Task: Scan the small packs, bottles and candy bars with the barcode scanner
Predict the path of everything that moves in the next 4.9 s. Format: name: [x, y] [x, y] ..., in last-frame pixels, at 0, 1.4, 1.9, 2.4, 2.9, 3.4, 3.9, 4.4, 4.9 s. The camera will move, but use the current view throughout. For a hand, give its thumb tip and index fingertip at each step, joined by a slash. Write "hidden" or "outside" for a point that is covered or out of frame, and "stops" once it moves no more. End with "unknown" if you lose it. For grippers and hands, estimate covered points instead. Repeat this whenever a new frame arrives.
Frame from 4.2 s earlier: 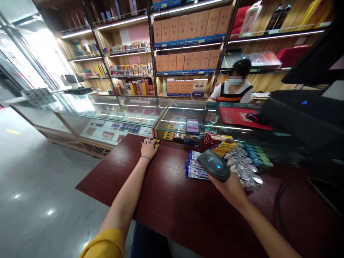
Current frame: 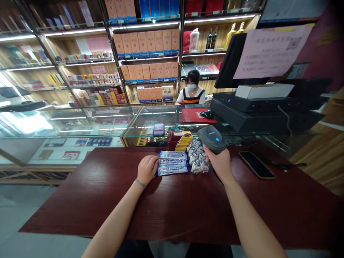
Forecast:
black handheld barcode scanner: [212, 139] [218, 136] [190, 149] [168, 165] [172, 163] [176, 159] [177, 159] [183, 154] [212, 136]
maroon and yellow small pack: [181, 134] [181, 134] [138, 146] [137, 148] [125, 147] [119, 152] stops
left hand: [158, 160]/[160, 158] [177, 139]/[180, 134] [135, 149]/[133, 150] [133, 151]/[132, 151] [124, 149]/[121, 148] [119, 154]/[122, 152] [124, 155]/[126, 151] [125, 153]/[125, 146] [174, 143]/[178, 135]
right hand: [203, 145]/[205, 147] [209, 143]/[211, 148] [184, 158]/[187, 149] [170, 174]/[168, 163] [173, 171]/[172, 159] [174, 166]/[174, 157] [175, 165]/[175, 157] [178, 161]/[179, 153] [204, 143]/[207, 147]

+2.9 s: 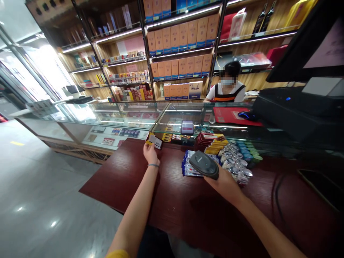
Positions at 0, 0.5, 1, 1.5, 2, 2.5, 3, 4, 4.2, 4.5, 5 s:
black handheld barcode scanner: [204, 165] [209, 162] [210, 162] [218, 157] [266, 143] [276, 143] [269, 145] [200, 168] [201, 166] [205, 164] [211, 161]
maroon and yellow small pack: [154, 140] [148, 145] [147, 143] [148, 143] [146, 143] [146, 143] [146, 143] [146, 143] [146, 143] [146, 143] hidden
maroon and yellow small pack: hidden hidden hidden hidden [217, 136] [221, 138] [196, 131] [167, 145] [167, 145] [154, 141] [148, 143]
left hand: [154, 143]/[151, 142] [148, 147]/[151, 145] [151, 148]/[153, 144] [153, 146]/[153, 140] [207, 144]/[213, 136] [227, 146]/[228, 141] [195, 136]/[193, 133] [163, 146]/[162, 147] [164, 147]/[162, 148] [154, 143]/[151, 144] [145, 147]/[149, 145]
right hand: [204, 174]/[203, 161] [207, 169]/[206, 159] [208, 168]/[207, 159] [212, 165]/[213, 156] [251, 150]/[255, 156] [260, 148]/[264, 158] [254, 150]/[256, 159] [202, 178]/[199, 164] [202, 178]/[201, 165] [205, 174]/[205, 160] [210, 169]/[211, 157]

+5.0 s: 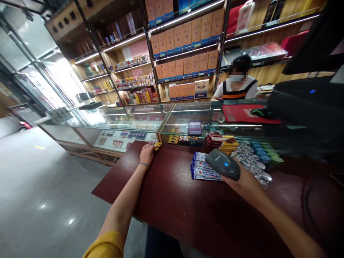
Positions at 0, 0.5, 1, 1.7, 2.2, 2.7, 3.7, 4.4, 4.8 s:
black handheld barcode scanner: [223, 164] [226, 163] [226, 163] [279, 145] [300, 143] [293, 145] [207, 175] [213, 170] [214, 169]
maroon and yellow small pack: hidden hidden hidden [228, 138] [231, 138] [235, 142] [171, 148] [156, 141] [154, 144]
left hand: [152, 149]/[156, 148] [158, 151]/[159, 146] [159, 151]/[159, 146] [199, 148]/[199, 138] [234, 148]/[240, 139] [225, 149]/[230, 143] [168, 150]/[165, 150] [155, 144]/[151, 142] [151, 149]/[155, 145]
right hand: [222, 173]/[222, 160] [224, 171]/[224, 161] [224, 171]/[225, 160] [264, 153]/[267, 157] [283, 150]/[289, 160] [276, 152]/[280, 158] [211, 185]/[207, 170] [214, 180]/[213, 168] [215, 179]/[214, 165]

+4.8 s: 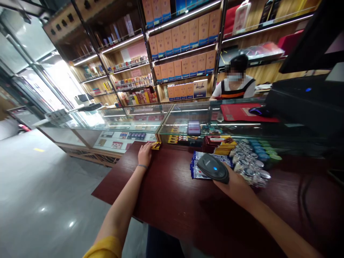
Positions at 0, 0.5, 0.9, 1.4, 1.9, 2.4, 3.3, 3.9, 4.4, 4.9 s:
black handheld barcode scanner: [213, 168] [213, 169] [213, 168] [222, 162] [274, 144] [277, 143] [219, 163] [210, 169] [215, 166] hidden
maroon and yellow small pack: hidden hidden hidden hidden [227, 139] [227, 141] [176, 145] [174, 146] [147, 138] [153, 144]
left hand: [150, 149]/[154, 145] [155, 150]/[158, 146] [157, 151]/[159, 145] [165, 148]/[162, 141] [219, 149]/[225, 139] [227, 148]/[237, 144] [176, 147]/[172, 147] [174, 149]/[170, 148] [147, 141]/[147, 141] [153, 148]/[157, 146]
right hand: [214, 178]/[213, 164] [215, 178]/[214, 167] [215, 178]/[214, 167] [222, 171]/[221, 157] [261, 152]/[264, 154] [265, 150]/[265, 150] [221, 173]/[222, 158] [216, 180]/[213, 168] [217, 177]/[216, 163] unknown

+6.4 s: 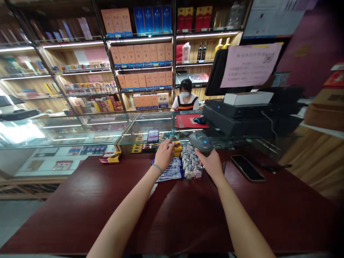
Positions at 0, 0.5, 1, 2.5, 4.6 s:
black handheld barcode scanner: [200, 142] [201, 143] [199, 144] [162, 174] [167, 168]
maroon and yellow small pack: [175, 144] [175, 146] [158, 147] [128, 157] [111, 153]
left hand: [175, 151]/[174, 144] [177, 151]/[180, 148] [154, 150]/[155, 146] [126, 161]/[124, 160] [115, 163]/[117, 153]
right hand: [195, 149]/[197, 148] [195, 149]/[197, 145] [193, 150]/[196, 147] [165, 182]/[163, 171] [169, 174]/[168, 164]

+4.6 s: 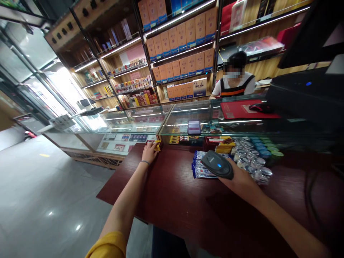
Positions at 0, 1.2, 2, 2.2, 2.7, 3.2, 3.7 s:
black handheld barcode scanner: [217, 165] [286, 137] [269, 142] [255, 148] [212, 167] [213, 167] [216, 164]
maroon and yellow small pack: [219, 140] [227, 141] [190, 141] [182, 147] [176, 148] [176, 147] [152, 139]
left hand: [157, 151]/[159, 143] [228, 150]/[234, 141] [187, 145]/[183, 142] [179, 148]/[176, 149] [173, 150]/[172, 149] [173, 150]/[171, 150] [152, 144]/[151, 143]
right hand: [220, 173]/[218, 161] [273, 146]/[278, 145] [259, 150]/[268, 146] [244, 156]/[251, 149] [215, 178]/[213, 163] [215, 178]/[214, 166] [217, 174]/[217, 161]

